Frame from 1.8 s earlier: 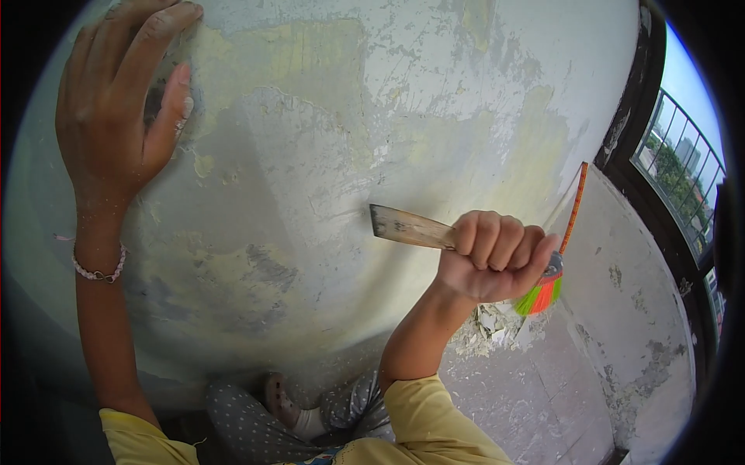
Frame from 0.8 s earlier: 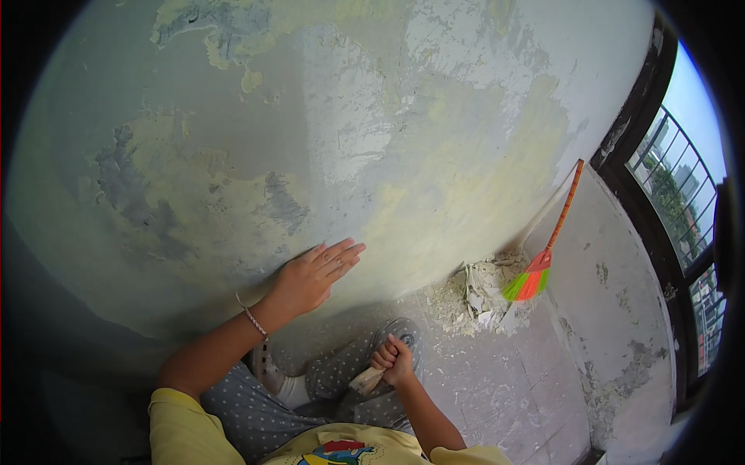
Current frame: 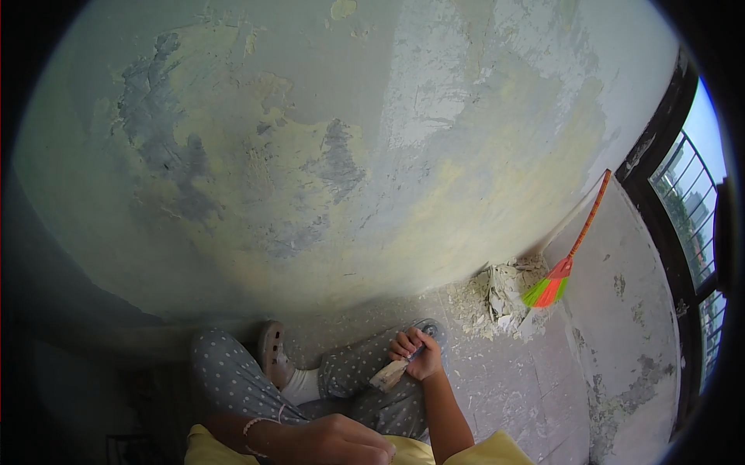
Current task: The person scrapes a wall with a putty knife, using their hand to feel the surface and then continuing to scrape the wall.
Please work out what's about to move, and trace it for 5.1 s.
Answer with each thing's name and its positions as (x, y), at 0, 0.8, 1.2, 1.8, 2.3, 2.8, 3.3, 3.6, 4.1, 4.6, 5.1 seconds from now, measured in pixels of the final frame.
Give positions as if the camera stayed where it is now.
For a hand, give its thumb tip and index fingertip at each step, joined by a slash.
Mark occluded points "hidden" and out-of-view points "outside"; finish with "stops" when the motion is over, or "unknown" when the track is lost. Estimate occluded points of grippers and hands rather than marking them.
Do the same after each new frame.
putty knife with dark handle: (403, 364) (397, 362) (397, 363) (393, 369) (390, 372) (345, 328) (301, 284) (307, 289) (290, 285) (305, 287) (306, 300)
left hand: (329, 454)/(341, 463) (300, 286)/(280, 251) (279, 276)/(254, 245) (302, 294)/(277, 262) unknown
right hand: (419, 329)/(420, 345) (419, 326)/(408, 335) (417, 329)/(405, 339) (413, 334)/(404, 338) (411, 335)/(404, 340) (382, 332)/(369, 339) (333, 282)/(324, 298) (331, 282)/(330, 301) (310, 278)/(315, 296) (328, 283)/(332, 300) (322, 298)/(327, 312)

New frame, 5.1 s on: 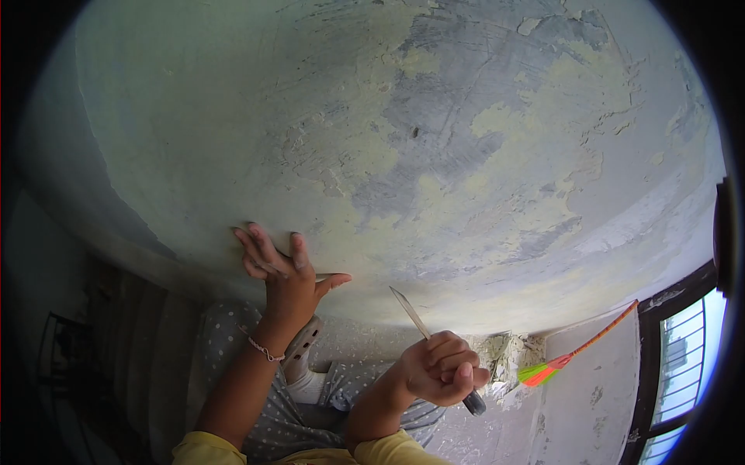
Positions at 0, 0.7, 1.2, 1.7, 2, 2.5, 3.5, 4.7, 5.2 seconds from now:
putty knife with dark handle: (436, 348) (429, 339) (424, 350) (396, 333) (383, 370) (324, 354) (343, 317) (336, 330) (350, 317)
right hand: (464, 356)/(454, 367) (456, 353)/(445, 368) (443, 345)/(433, 361) (405, 339)/(405, 354) (346, 384)/(366, 394) (296, 378)/(304, 373) (306, 355)/(307, 340) (297, 360)/(301, 344) (306, 336)/(317, 329)

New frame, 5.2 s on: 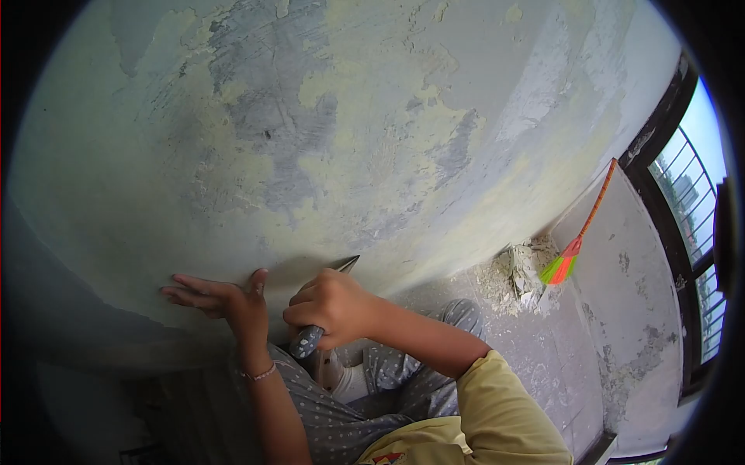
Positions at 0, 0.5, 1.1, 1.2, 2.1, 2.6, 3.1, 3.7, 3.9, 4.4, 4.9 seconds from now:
putty knife with dark handle: (326, 302) (324, 326) (324, 313) (324, 313) (334, 302) (351, 331) (355, 313) (396, 330) (365, 326) (327, 296) (317, 299)
right hand: (299, 335)/(304, 325) (300, 354)/(308, 344) (298, 352)/(306, 339) (300, 353)/(307, 341) (302, 342)/(316, 332) (315, 349)/(337, 348) (320, 337)/(348, 338) (382, 344)/(403, 354) (360, 338)/(375, 343) (332, 285)/(353, 300) (316, 280)/(336, 300)

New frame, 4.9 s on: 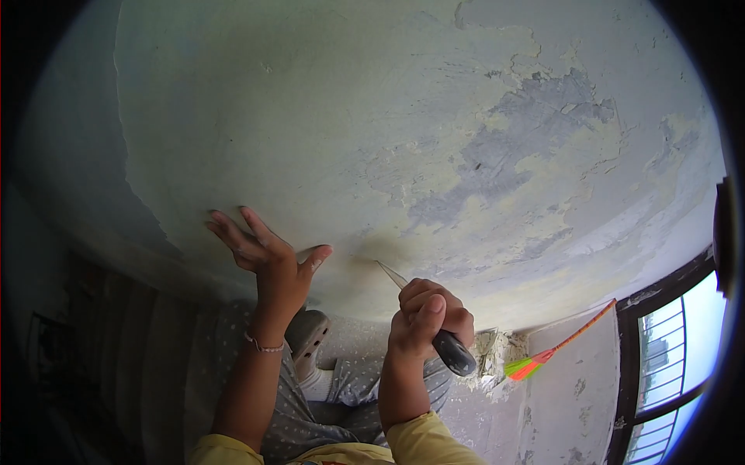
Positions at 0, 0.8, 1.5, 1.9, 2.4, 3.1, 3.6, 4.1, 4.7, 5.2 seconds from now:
putty knife with dark handle: (425, 313) (414, 320) (415, 306) (423, 304) (410, 312) (435, 317) (401, 296) (399, 301) (321, 321) (312, 339)
right hand: (441, 298)/(436, 320) (430, 303)/(424, 326) (438, 288)/(433, 316) (448, 280)/(437, 310) (429, 290)/(425, 320) (445, 302)/(438, 326) (415, 277)/(415, 304) (407, 283)/(407, 310) (294, 349)/(305, 343) (282, 365)/(284, 360)

